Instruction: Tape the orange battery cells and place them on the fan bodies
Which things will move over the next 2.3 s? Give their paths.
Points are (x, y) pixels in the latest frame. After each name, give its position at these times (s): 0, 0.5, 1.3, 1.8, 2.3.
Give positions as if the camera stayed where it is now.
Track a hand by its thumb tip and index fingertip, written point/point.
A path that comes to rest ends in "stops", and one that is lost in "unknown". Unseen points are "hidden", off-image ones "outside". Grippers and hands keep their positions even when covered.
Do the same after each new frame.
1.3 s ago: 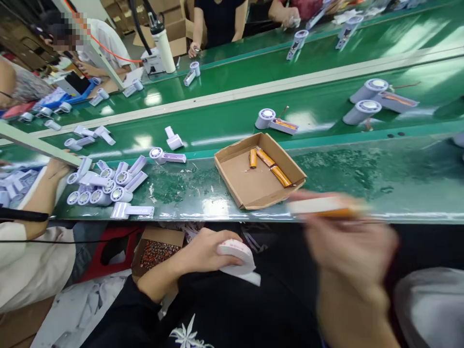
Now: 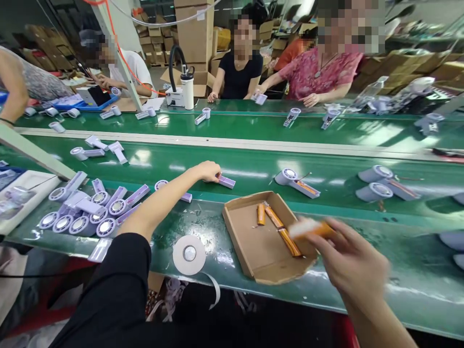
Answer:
white tape roll: (189, 254) (189, 254) (187, 256) (204, 272) (182, 258)
orange battery cell: (316, 230) (231, 178) (248, 179) stops
lavender fan body: (221, 179) (226, 180) (238, 179) stops
left hand: (215, 182)/(217, 181) (227, 173)/(227, 172) (193, 263)/(202, 247) (204, 300)/(208, 289) (178, 284)/(188, 279)
right hand: (300, 231)/(313, 218) (230, 183)/(228, 178) (303, 247)/(301, 228) (301, 333)/(278, 291) (261, 239)/(246, 235)

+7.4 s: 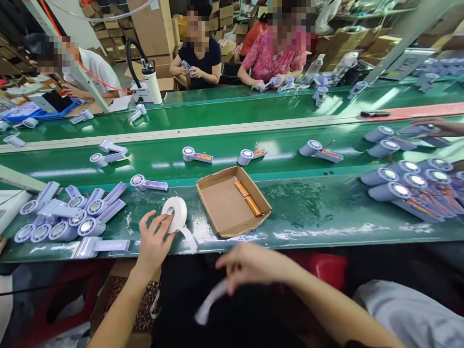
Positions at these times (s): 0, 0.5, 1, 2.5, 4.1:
white tape roll: (174, 214) (191, 227) (191, 229) (204, 234) (177, 220)
orange battery cell: (253, 205) (253, 205) (255, 206) (227, 226) (270, 188)
left hand: (175, 225)/(176, 216) (184, 236)/(191, 233) (183, 239)/(192, 235) (194, 242)/(210, 244) unknown
right hand: (224, 280)/(222, 274) (210, 287)/(219, 293) (247, 201)/(245, 194) (228, 240)/(219, 225) (269, 189)/(276, 176)

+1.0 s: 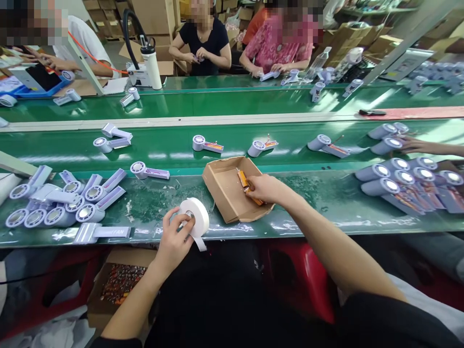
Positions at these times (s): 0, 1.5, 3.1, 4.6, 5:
white tape roll: (194, 217) (208, 223) (178, 209) stops
orange battery cell: (256, 197) (226, 215) (265, 188) (208, 148) (232, 153)
lavender fan body: (110, 144) (110, 144) hidden (200, 146) (225, 150)
left hand: (187, 227)/(196, 223) (199, 229)/(214, 232) unknown
right hand: (249, 192)/(247, 185) (233, 228)/(223, 213) (276, 178)/(282, 167) (227, 151)/(222, 144) (162, 195)/(158, 192)

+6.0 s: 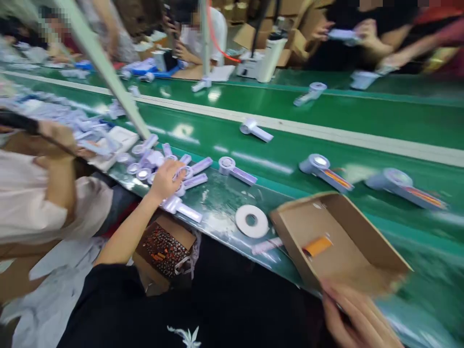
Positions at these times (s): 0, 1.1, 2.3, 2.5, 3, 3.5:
white tape roll: (252, 220) (263, 244) (245, 226) stops
orange battery cell: (317, 246) (306, 248) (460, 308) (452, 312) hidden hidden
lavender fan body: (255, 130) (255, 130) (255, 130) (289, 131) (292, 147) (296, 163)
left hand: (188, 172)/(189, 167) (253, 252)/(264, 252) (289, 168)/(287, 163) (309, 126)/(299, 123) unknown
right hand: (323, 294)/(320, 284) (321, 252)/(309, 245) outside outside unknown

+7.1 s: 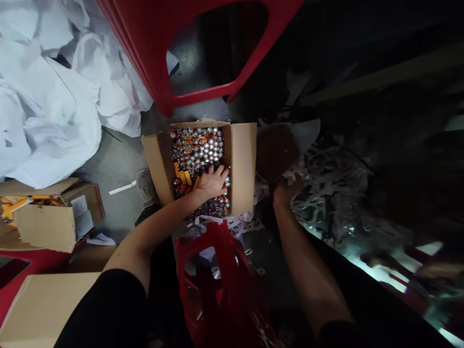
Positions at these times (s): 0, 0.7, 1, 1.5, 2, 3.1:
handful of orange battery cells: hidden (214, 173) (211, 171) (211, 172) (209, 176) (270, 165)
left hand: (226, 188)/(227, 173) (215, 176)/(216, 169) (215, 175)/(218, 165) (215, 177)/(218, 167) (215, 177)/(219, 168) (259, 177)/(267, 168)

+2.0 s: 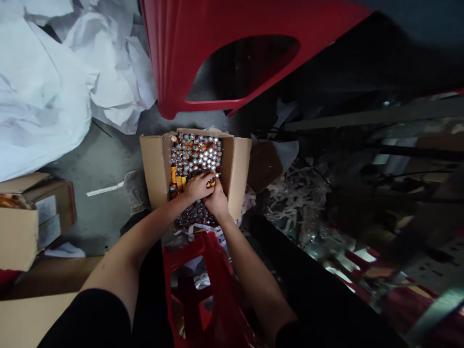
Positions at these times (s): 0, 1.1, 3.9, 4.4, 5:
handful of orange battery cells: (210, 183) (272, 178) (299, 172) (299, 172) hidden
handful of orange battery cells: hidden hidden hidden (232, 189) (258, 174)
left hand: (212, 184)/(216, 176) (255, 188)/(262, 180) unknown
right hand: (205, 193)/(213, 177) (261, 180)/(261, 171) (191, 196)/(195, 198) (259, 204)/(250, 192) (264, 181)/(262, 171)

